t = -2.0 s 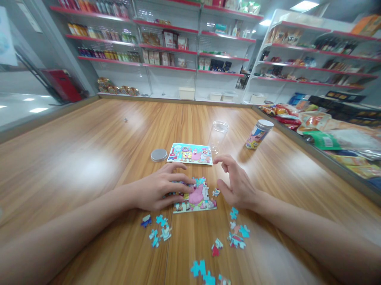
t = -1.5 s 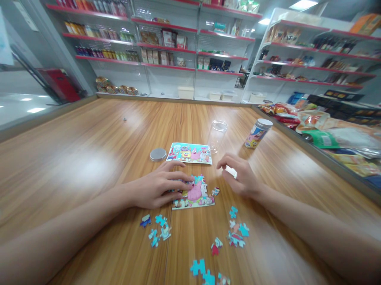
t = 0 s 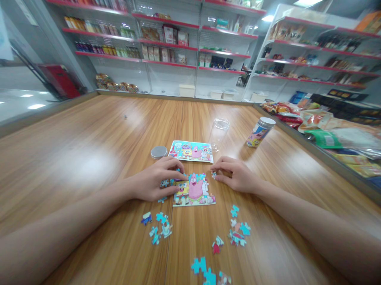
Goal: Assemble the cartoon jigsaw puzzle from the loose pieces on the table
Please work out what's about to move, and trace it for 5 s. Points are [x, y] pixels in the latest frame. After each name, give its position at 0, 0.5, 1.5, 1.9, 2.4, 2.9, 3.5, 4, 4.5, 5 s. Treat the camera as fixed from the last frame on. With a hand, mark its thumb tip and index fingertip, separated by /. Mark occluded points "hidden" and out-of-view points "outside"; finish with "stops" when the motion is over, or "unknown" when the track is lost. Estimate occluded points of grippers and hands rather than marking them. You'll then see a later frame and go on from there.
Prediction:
partly assembled cartoon jigsaw puzzle: [192, 190] [192, 190] [192, 190] [192, 190] [192, 190] [192, 190] [198, 184] stops
white and teal patterned puzzle piece: [214, 174] [214, 176] [215, 176] [214, 175] [222, 185] [224, 211] stops
teal and grey puzzle piece: [165, 184] [165, 184] [165, 184] [165, 184] [165, 184] [165, 184] [170, 180] [172, 178] [174, 176] [176, 177]
left hand: [178, 190]/[188, 182] [178, 189]/[188, 183] [166, 169]/[172, 173] [171, 172]/[178, 176] [172, 164]/[176, 160] [171, 170]/[174, 172] [169, 180]/[168, 178] [171, 182]/[172, 177] [174, 181]/[172, 177] [172, 181]/[175, 178]
right hand: [216, 177]/[211, 171] [218, 175]/[211, 170] [221, 178]/[212, 174] [230, 166]/[230, 168] [225, 185]/[220, 185] [223, 199]/[219, 202] [214, 198]/[203, 189] [217, 194]/[205, 189] stops

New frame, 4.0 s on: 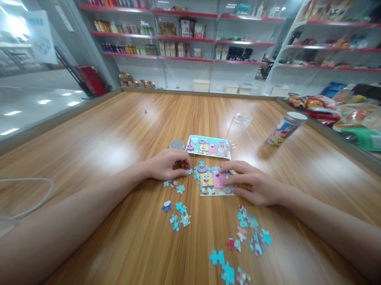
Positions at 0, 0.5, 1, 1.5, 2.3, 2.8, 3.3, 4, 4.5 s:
left hand: [188, 175]/[188, 170] [191, 174]/[189, 170] [189, 174]/[192, 172] [190, 173]/[193, 168] [189, 170]/[189, 164] [187, 170]/[189, 166] [188, 168]/[188, 168] [188, 172]/[185, 170] [182, 171]/[185, 170]

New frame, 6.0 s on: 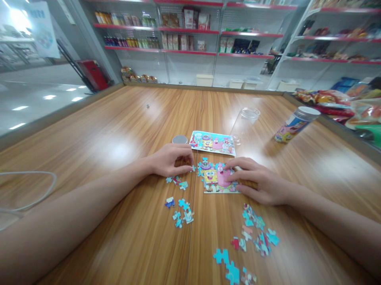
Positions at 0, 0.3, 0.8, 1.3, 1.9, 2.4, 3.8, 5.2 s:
left hand: [191, 170]/[190, 165] [189, 168]/[190, 166] [191, 171]/[192, 166] [189, 164]/[195, 165] [190, 166]/[192, 165] [191, 165]/[193, 162] [184, 164]/[203, 156] [186, 164]/[196, 168]

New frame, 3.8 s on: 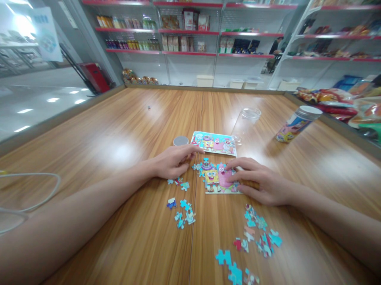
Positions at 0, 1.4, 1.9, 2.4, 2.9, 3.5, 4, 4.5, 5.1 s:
white and teal patterned puzzle piece: [248, 207] [248, 207] [248, 207] [248, 207] [248, 207] [247, 199] [236, 172] [235, 171] [234, 168]
left hand: [186, 165]/[204, 157] [187, 165]/[198, 169] [188, 166]/[198, 170] [188, 166]/[197, 170] [187, 166]/[199, 168] [196, 184]/[213, 184] [197, 186]/[213, 186] stops
right hand: [240, 188]/[227, 182] [239, 188]/[227, 182] [238, 189]/[228, 184] [247, 206]/[231, 187] [249, 220]/[243, 199] [247, 205]/[253, 197] [239, 175]/[233, 167] [240, 174]/[234, 169] [238, 170]/[233, 166]

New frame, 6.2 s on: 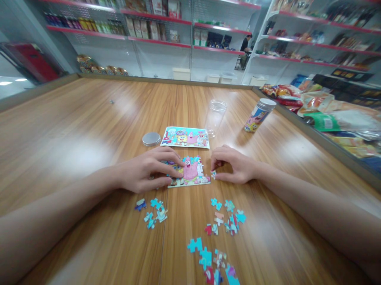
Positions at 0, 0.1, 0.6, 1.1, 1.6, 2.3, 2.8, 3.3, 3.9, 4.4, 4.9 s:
white and teal patterned puzzle piece: [214, 174] [214, 179] [214, 181] [214, 180] [212, 172] [209, 165] stops
left hand: [170, 182]/[182, 180] [170, 182]/[182, 180] [169, 182]/[182, 180] [169, 182]/[182, 180] [169, 182]/[182, 180] [168, 185]/[184, 181] [171, 185]/[184, 183] [171, 186]/[183, 184] [172, 186]/[185, 182] [172, 185]/[185, 182] [155, 143]/[158, 151]
right hand: [216, 179]/[215, 172] [216, 182]/[215, 175] [214, 181]/[213, 179] [218, 187]/[211, 179] [215, 177]/[212, 169] [211, 169]/[209, 161] [209, 169]/[207, 162] [210, 169]/[210, 162] [209, 169]/[207, 162] [221, 166]/[207, 155] [222, 167]/[206, 164]

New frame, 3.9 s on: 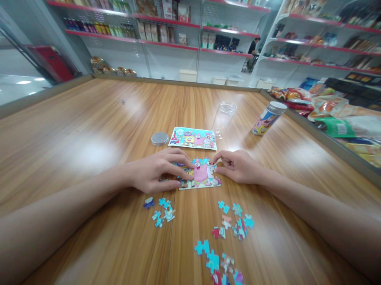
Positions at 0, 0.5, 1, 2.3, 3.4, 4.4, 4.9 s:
turquoise puzzle piece: hidden hidden [147, 178] [147, 178] [151, 179] [158, 153] [172, 160]
left hand: [179, 186]/[193, 183] [179, 185]/[193, 183] [165, 143]/[167, 150] [161, 178]/[155, 171] [146, 185]/[147, 176] [159, 160]/[158, 158] [177, 155]/[173, 159]
right hand: [216, 171]/[214, 164] [228, 168]/[214, 156] stops

